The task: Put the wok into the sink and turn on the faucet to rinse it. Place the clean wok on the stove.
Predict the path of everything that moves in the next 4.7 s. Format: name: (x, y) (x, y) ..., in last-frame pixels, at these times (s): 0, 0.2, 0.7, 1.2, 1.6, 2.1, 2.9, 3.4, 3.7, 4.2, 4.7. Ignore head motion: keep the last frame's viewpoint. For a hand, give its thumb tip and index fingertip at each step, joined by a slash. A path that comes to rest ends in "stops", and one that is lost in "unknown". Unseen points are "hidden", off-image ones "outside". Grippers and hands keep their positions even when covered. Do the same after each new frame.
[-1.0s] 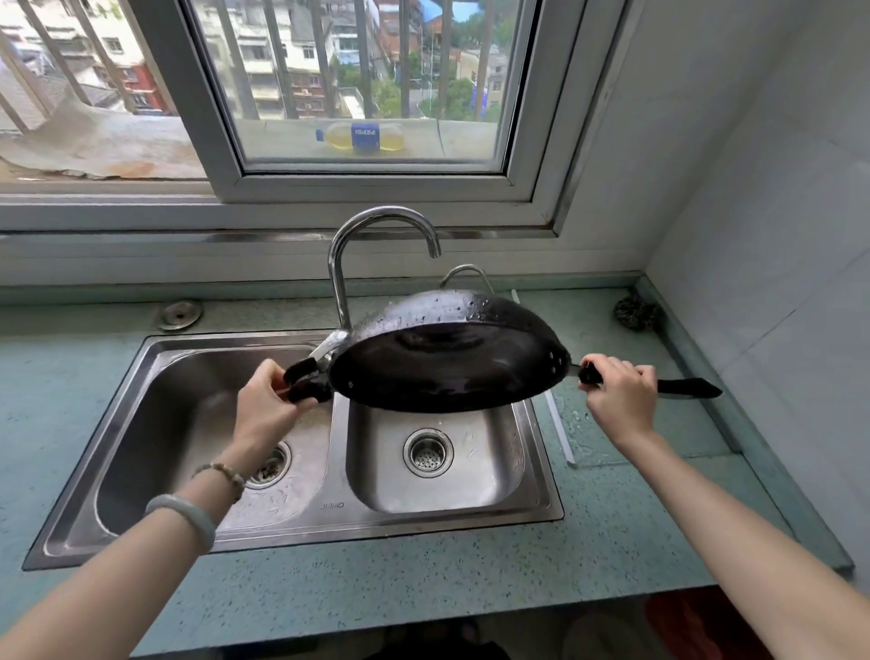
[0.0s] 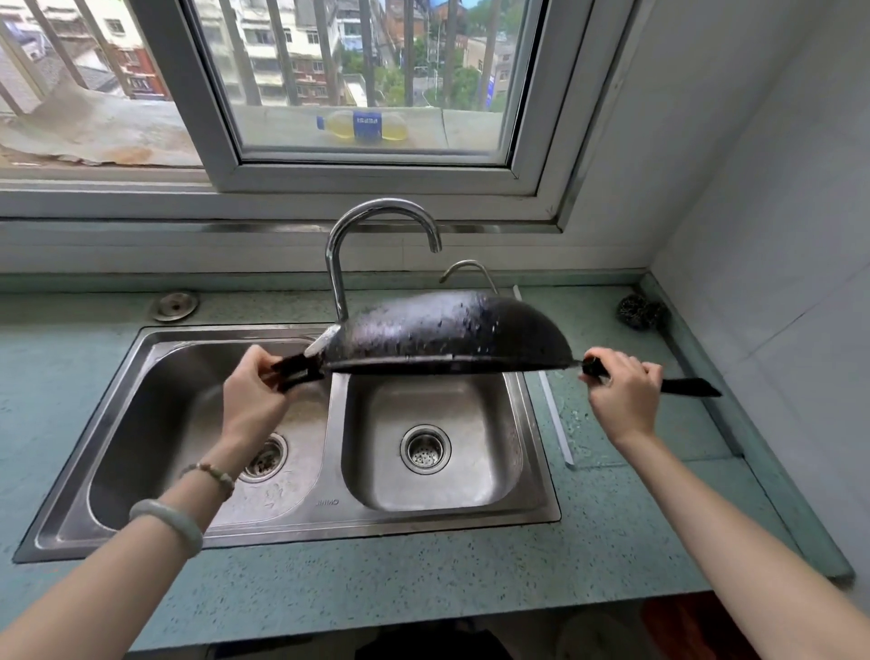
black wok with long handle: (447, 335) (444, 388) (443, 385) (445, 380) (432, 357) (359, 444) outside hidden hidden hidden hidden
left hand: (307, 386)/(279, 378) (315, 444)/(287, 427) (317, 439)/(287, 423) (314, 430)/(288, 413) (288, 382)/(278, 360) (165, 483)/(170, 484) unknown
right hand: (583, 375)/(587, 362) (576, 415)/(574, 398) (575, 414)/(572, 394) (576, 417)/(572, 398) (580, 374)/(565, 342) (499, 378)/(478, 371) outside outside unknown

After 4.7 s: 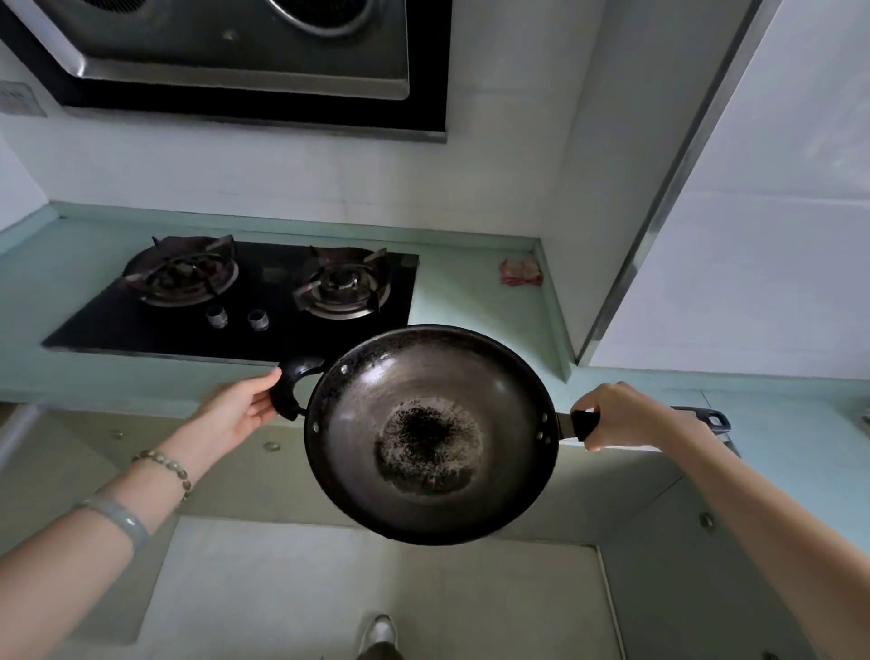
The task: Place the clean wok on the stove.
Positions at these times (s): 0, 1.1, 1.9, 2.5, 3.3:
black wok with long handle: (431, 434) (474, 318) (468, 304) (458, 277) (465, 260)
left hand: (286, 375)/(287, 378) (394, 273)/(399, 264) (419, 251)/(425, 246) (403, 261)/(398, 262) (474, 334)/(474, 335)
right hand: (600, 441)/(591, 440) (564, 363)/(565, 360) (524, 360)/(536, 357) (473, 334)/(487, 337) (470, 333)/(468, 332)

